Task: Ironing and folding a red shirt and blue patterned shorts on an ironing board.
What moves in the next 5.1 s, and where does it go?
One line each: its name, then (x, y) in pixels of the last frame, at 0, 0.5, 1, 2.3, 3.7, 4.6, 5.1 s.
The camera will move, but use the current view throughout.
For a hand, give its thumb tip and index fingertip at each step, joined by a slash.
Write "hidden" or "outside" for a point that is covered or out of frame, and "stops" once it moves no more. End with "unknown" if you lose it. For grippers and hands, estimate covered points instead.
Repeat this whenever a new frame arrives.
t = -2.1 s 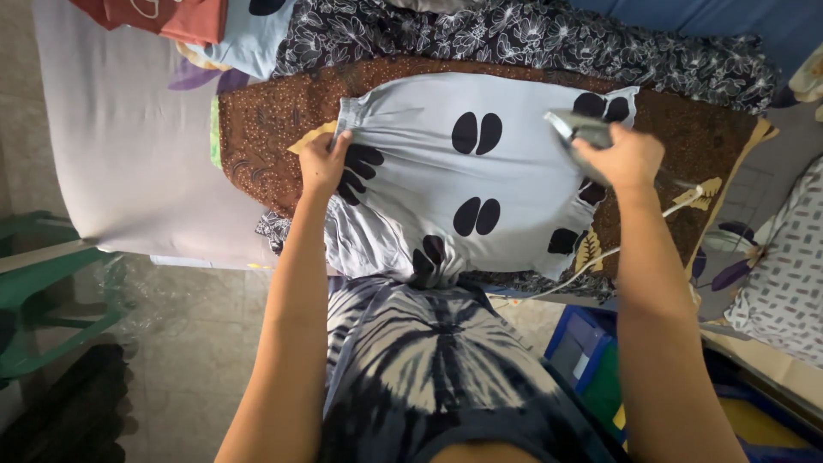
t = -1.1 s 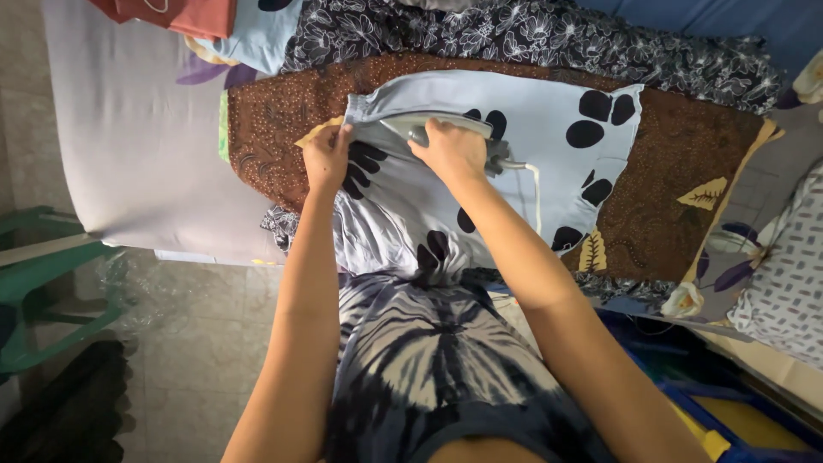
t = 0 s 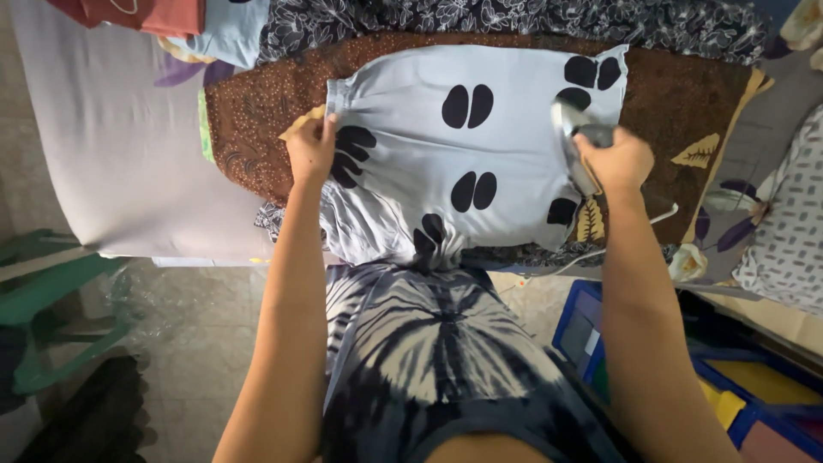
grey electric clothes iron: (583, 143) (477, 163) (429, 147) (437, 180) (520, 229) (507, 247) (461, 233)
light blue shorts with black pattern: (457, 150) (454, 149) (458, 153) (459, 154) (429, 179) stops
left hand: (338, 122)/(329, 129) (335, 124)/(326, 125) (334, 123)/(323, 125) (340, 142)/(322, 156) (426, 250)/(422, 247) (411, 252)/(416, 244) (402, 265)/(412, 241)
right hand: (571, 143)/(607, 152) (442, 171)/(475, 169) (397, 161)/(422, 155) (402, 188)/(426, 179) (505, 234)/(533, 235) (488, 270)/(508, 262) (450, 244)/(472, 248)

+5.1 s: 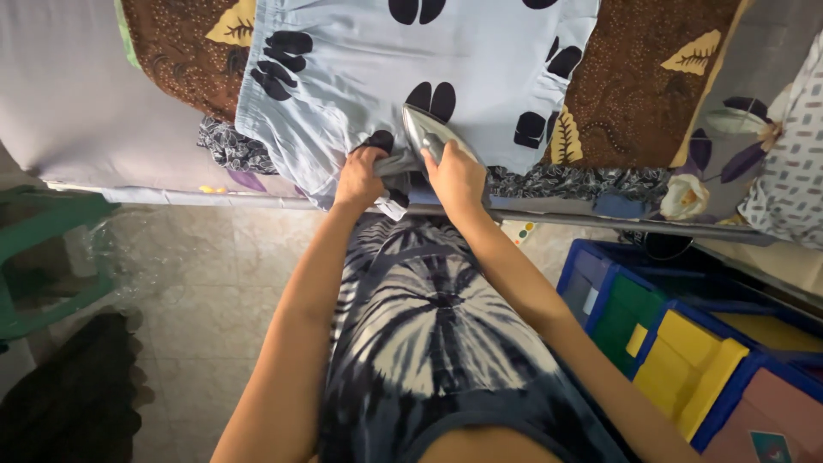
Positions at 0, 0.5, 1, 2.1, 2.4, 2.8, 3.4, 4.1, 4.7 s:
grey electric clothes iron: (436, 141) (411, 101) (365, 65) (512, 127) (528, 137) (501, 159) (488, 165) (496, 177) (506, 139)
light blue shorts with black pattern: (401, 80) (406, 64) (411, 51) (418, 77) (418, 83) (417, 90) (411, 90) (414, 87) (411, 74)
left hand: (374, 184)/(385, 155) (385, 190)/(382, 161) (286, 105)/(249, 94) (308, 105)/(259, 92) (420, 181)/(413, 158) (396, 183)/(399, 166) (396, 178)/(397, 163) (398, 179)/(399, 163) (403, 172)/(392, 157)
right hand: (424, 155)/(449, 158) (389, 112)/(414, 105) (340, 81)/(359, 66) (497, 130)/(528, 140) (510, 141)/(541, 151) (480, 185)/(500, 178) (467, 183)/(473, 191) (494, 193)/(495, 204) (491, 150)/(518, 158)

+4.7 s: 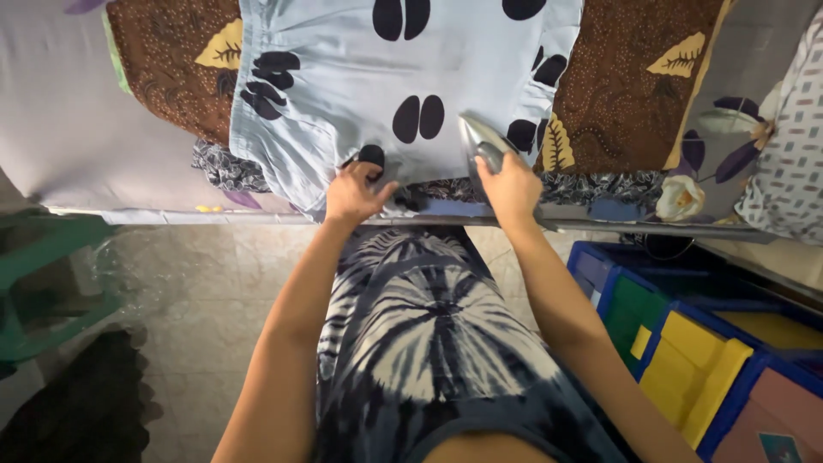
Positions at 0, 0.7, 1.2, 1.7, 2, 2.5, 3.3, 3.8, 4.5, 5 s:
grey electric clothes iron: (489, 149) (436, 26) outside outside (437, 46) (477, 37) outside outside outside outside
light blue shorts with black pattern: (396, 90) (410, 80) (410, 80) (410, 80) (410, 80) (410, 80) (410, 80) (410, 80) (410, 80) (414, 69)
left hand: (388, 186)/(377, 172) (307, 23)/outside (304, 25)/outside (304, 23)/outside (308, 34)/outside (307, 30)/outside (300, 18)/outside (300, 1)/outside outside outside/(281, 6)
right hand: (474, 161)/(501, 167) (439, 43)/(463, 55) outside outside/(468, 3) (438, 66)/(467, 78) (472, 65)/(501, 78) outside outside/(621, 0) outside (579, 24)/(624, 19)

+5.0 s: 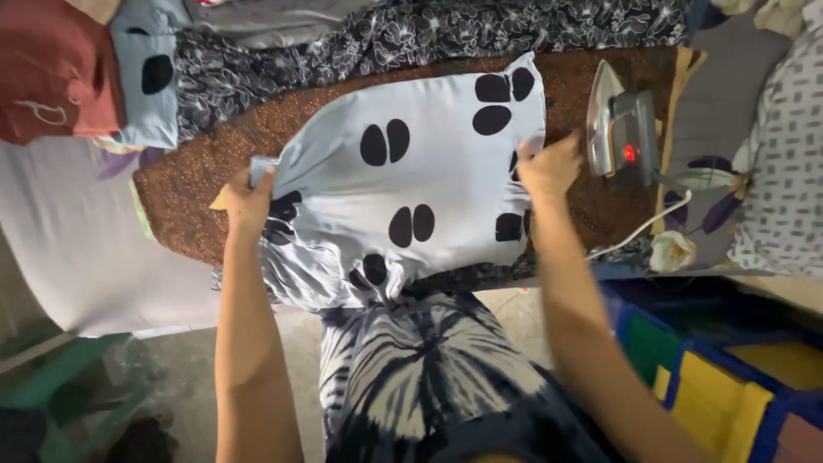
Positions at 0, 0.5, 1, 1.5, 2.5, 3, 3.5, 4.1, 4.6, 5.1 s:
light blue shorts with black pattern: (392, 186) (390, 172) (363, 80) (367, 74) (398, 116) (399, 116) (407, 122) (408, 130) (406, 131) (398, 148)
left hand: (271, 170)/(264, 175) (224, 136)/(219, 134) (212, 75)/(236, 94) (262, 104)/(268, 103) (296, 173)/(284, 175) (287, 137)/(271, 164) (291, 124)/(279, 147) (323, 173)/(324, 170) (326, 171)/(327, 159) (289, 185)/(290, 189)
right hand: (527, 144)/(565, 136) (608, 37)/(632, 34) outside (451, 198)/(448, 192) (520, 212)/(532, 214) (548, 185)/(546, 186) (536, 192)/(546, 173) (544, 204)/(548, 187) (515, 216)/(525, 200) (495, 255)/(505, 264)

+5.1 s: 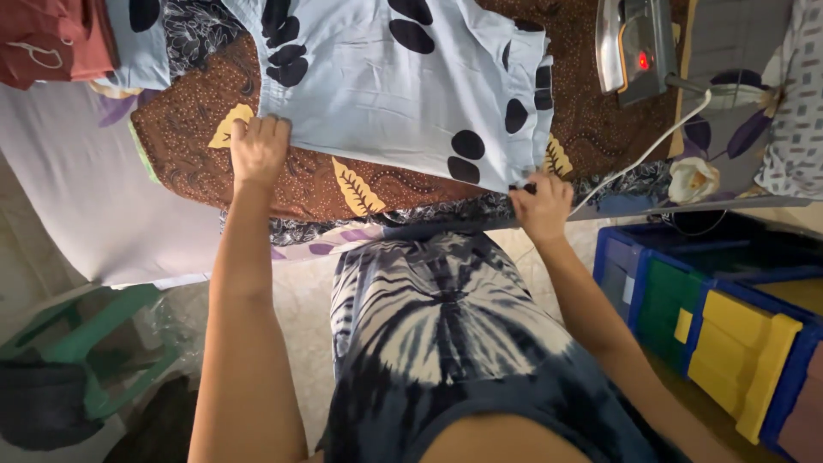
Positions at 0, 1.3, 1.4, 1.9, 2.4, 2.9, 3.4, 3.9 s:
light blue shorts with black pattern: (399, 80) (353, 19) (354, 22) outside outside outside outside (348, 11)
left hand: (280, 121)/(281, 126) (460, 178)/(459, 175) (463, 178)/(462, 177) outside/(444, 3) outside outside (492, 47)/(480, 27) (487, 167)/(493, 140)
right hand: (507, 187)/(518, 196) (511, 14)/(506, 23) outside/(524, 3) outside outside outside outside outside

